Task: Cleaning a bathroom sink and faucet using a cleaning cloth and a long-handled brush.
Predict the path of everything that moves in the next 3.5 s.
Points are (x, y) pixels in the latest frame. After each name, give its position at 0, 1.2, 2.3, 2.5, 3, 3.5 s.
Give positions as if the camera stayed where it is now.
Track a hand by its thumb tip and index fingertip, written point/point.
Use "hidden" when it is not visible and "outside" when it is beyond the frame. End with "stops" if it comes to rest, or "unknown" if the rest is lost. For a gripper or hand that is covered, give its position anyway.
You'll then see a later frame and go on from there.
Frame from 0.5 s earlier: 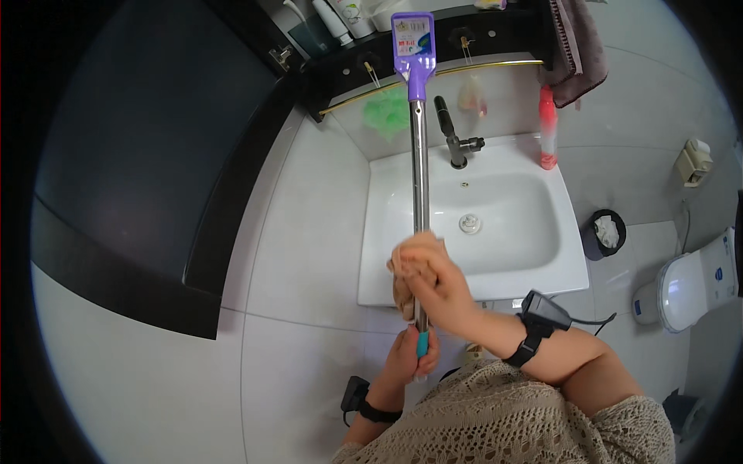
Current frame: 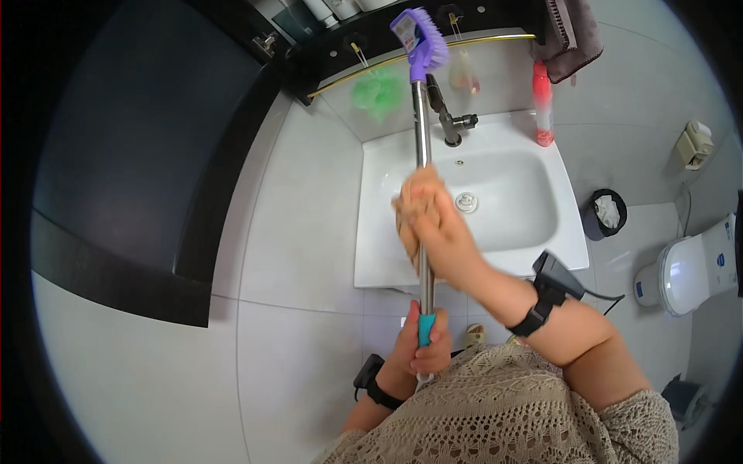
long-handled purple brush: (424, 174) (371, 228) (367, 222) stops
tan cleaning cloth: (412, 211) (571, 233) (504, 202) (499, 232) (561, 244) (521, 263)
left hand: (408, 300)/(432, 337) (377, 291)/(372, 295) (439, 270)/(434, 259) (434, 271)/(429, 262) (440, 264)/(435, 252) (483, 270)/(480, 246)
right hand: (411, 216)/(406, 195) (547, 248)/(554, 232) (490, 212)/(494, 205) (480, 235)/(488, 229) (534, 267)/(540, 244) (500, 286)/(500, 265)

